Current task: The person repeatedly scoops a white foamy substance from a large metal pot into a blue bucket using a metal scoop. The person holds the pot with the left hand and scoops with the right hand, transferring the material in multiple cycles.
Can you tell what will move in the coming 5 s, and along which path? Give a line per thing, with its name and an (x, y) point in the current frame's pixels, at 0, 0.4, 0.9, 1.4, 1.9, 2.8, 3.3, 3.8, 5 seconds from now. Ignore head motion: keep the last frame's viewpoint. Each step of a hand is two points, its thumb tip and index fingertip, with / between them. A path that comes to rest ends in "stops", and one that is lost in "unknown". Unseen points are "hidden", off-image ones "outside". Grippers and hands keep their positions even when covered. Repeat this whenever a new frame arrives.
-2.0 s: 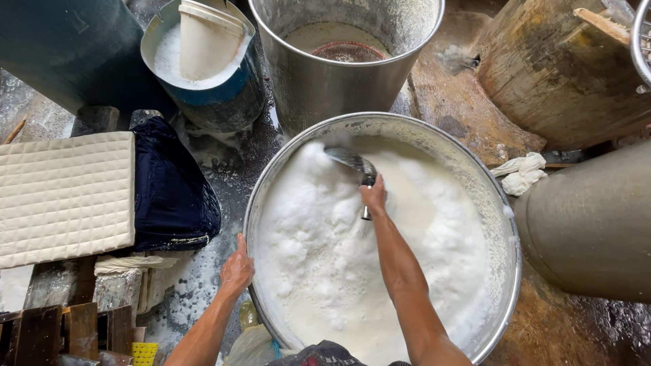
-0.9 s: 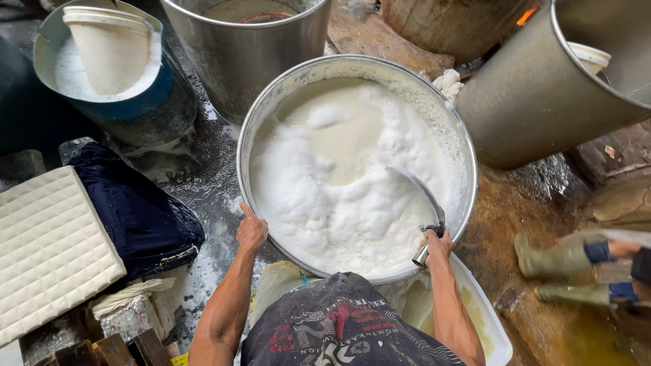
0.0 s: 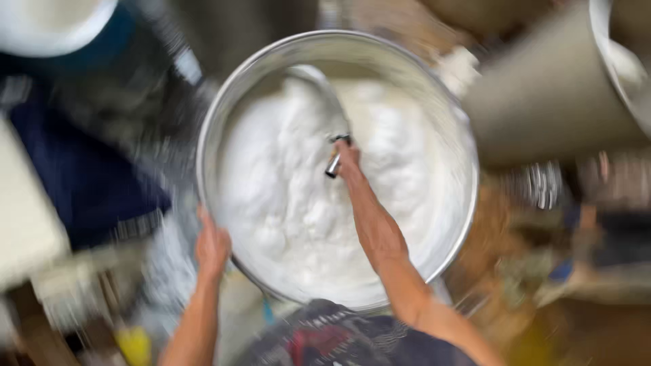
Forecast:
metal scoop with short handle: (325, 107) (302, 135) (366, 182) (385, 224) (360, 144) (310, 152) (365, 208) (381, 212) (306, 152)
left hand: (221, 233)/(197, 206) (220, 227)/(192, 206) (225, 220)/(192, 197) (221, 229)/(189, 206) (214, 235)/(183, 215) (215, 236)/(183, 214) (223, 230)/(190, 207) (222, 232)/(190, 209) (216, 236)/(183, 214)
right hand: (336, 127)/(339, 129) (309, 145)/(327, 119) (370, 203)/(397, 186) (380, 255)/(379, 256) (353, 170)/(351, 173) (320, 171)/(338, 144) (374, 225)/(393, 205) (373, 241)/(372, 245) (314, 169)/(330, 141)

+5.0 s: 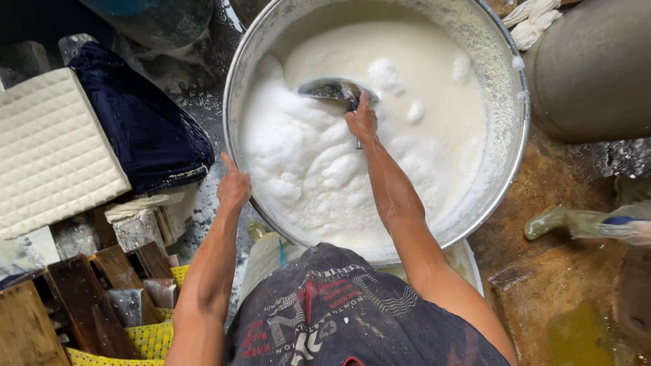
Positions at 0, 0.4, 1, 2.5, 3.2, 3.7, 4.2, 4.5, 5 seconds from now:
metal scoop with short handle: (339, 93) (373, 135) (423, 169) (360, 125) (418, 174) (378, 71) (330, 79) (359, 105) (410, 161)
left hand: (248, 175)/(218, 151) (255, 169)/(224, 144) (259, 171)/(230, 147) (259, 164)/(228, 139) (259, 166)/(229, 140) (251, 173)/(220, 150) (248, 175)/(217, 152) (251, 171)/(220, 147) (257, 167)/(225, 141)
right hand: (345, 111)/(365, 80) (379, 151)/(399, 125) (409, 209)/(408, 216) (367, 148)/(391, 118) (412, 206)/(416, 207) (379, 107)/(381, 106) (342, 95)/(354, 60) (367, 124)/(382, 90) (419, 186)/(432, 173)

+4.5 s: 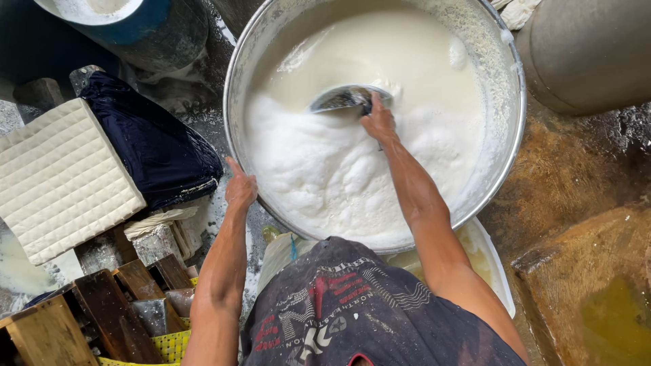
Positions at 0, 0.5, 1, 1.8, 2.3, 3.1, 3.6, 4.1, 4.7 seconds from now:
metal scoop with short handle: (351, 100) (409, 149) (405, 144) (325, 63) (359, 110) (372, 197) (411, 271) outside outside
left hand: (254, 176)/(222, 157) (259, 172)/(227, 150) (258, 173)/(226, 154) (247, 181)/(218, 163) (253, 176)/(223, 157) (263, 171)/(234, 146) (269, 208)/(262, 204) (355, 343)/(374, 327) outside/(366, 363)
right hand: (361, 117)/(372, 82) (420, 173)/(432, 158) (401, 175)/(402, 179) (338, 79)/(352, 52) (366, 127)/(380, 100) (368, 216)/(387, 200) (374, 347)/(386, 330) outside outside

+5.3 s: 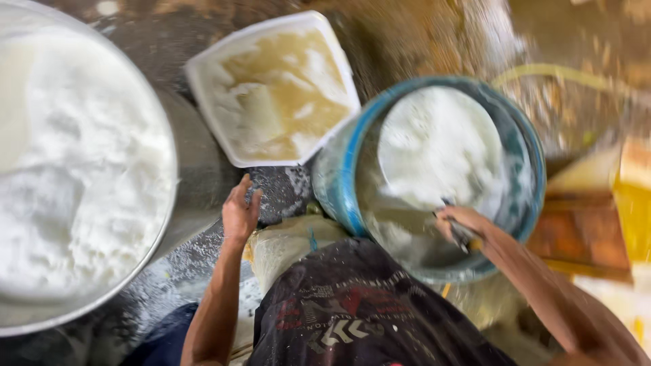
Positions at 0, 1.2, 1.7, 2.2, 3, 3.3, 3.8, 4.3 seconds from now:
metal scoop with short handle: (441, 153) (162, 109) (341, 52) (479, 157) (438, 120) (370, 103) (210, 101) (182, 36)
left hand: (258, 192)/(246, 177) (168, 228)/(154, 224) (260, 182)/(250, 159) (348, 176)/(337, 148) (258, 173)/(241, 158) (186, 210)/(164, 204) (174, 230)/(158, 226) (227, 183)/(214, 167)
right hand: (437, 213)/(445, 222) (218, 139)/(226, 146) (322, 119)/(325, 118) (458, 198)/(456, 201) (443, 177)/(446, 187) (391, 157)/(393, 165) (258, 139)/(262, 142) (244, 104)/(244, 95)

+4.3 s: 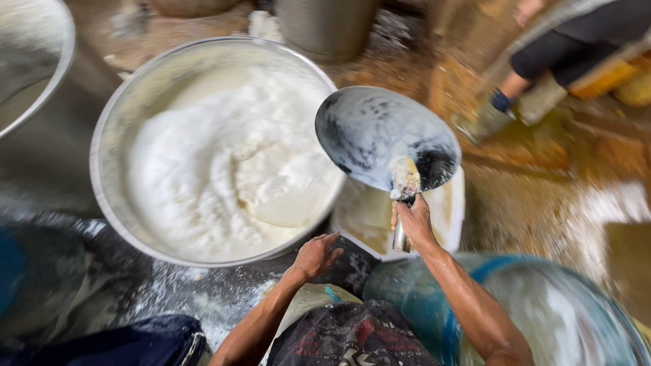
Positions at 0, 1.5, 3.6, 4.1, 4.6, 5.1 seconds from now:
metal scoop with short handle: (389, 142) (564, 331) (158, 110) (157, 160) (234, 145) (300, 132)
left hand: (340, 252)/(336, 233) (400, 277)/(396, 254) unknown
right hand: (396, 206)/(400, 200) outside (200, 198)/(195, 198) (210, 181)/(202, 180) (221, 157)/(211, 150) (321, 146)/(322, 143)

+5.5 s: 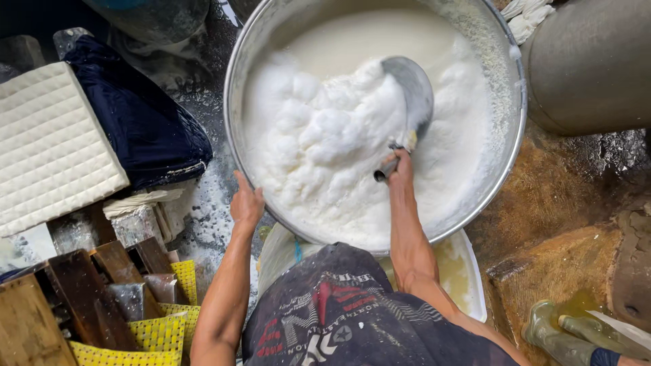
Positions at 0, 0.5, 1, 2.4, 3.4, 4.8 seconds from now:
metal scoop with short handle: (409, 104) (335, 42) (341, 95) (376, 67) (378, 112) (345, 41)
right hand: (396, 140)/(396, 145) (345, 70)/(357, 59) (354, 118)/(375, 81) (377, 98)/(376, 98) (389, 128)/(411, 103) (354, 69)/(359, 63)

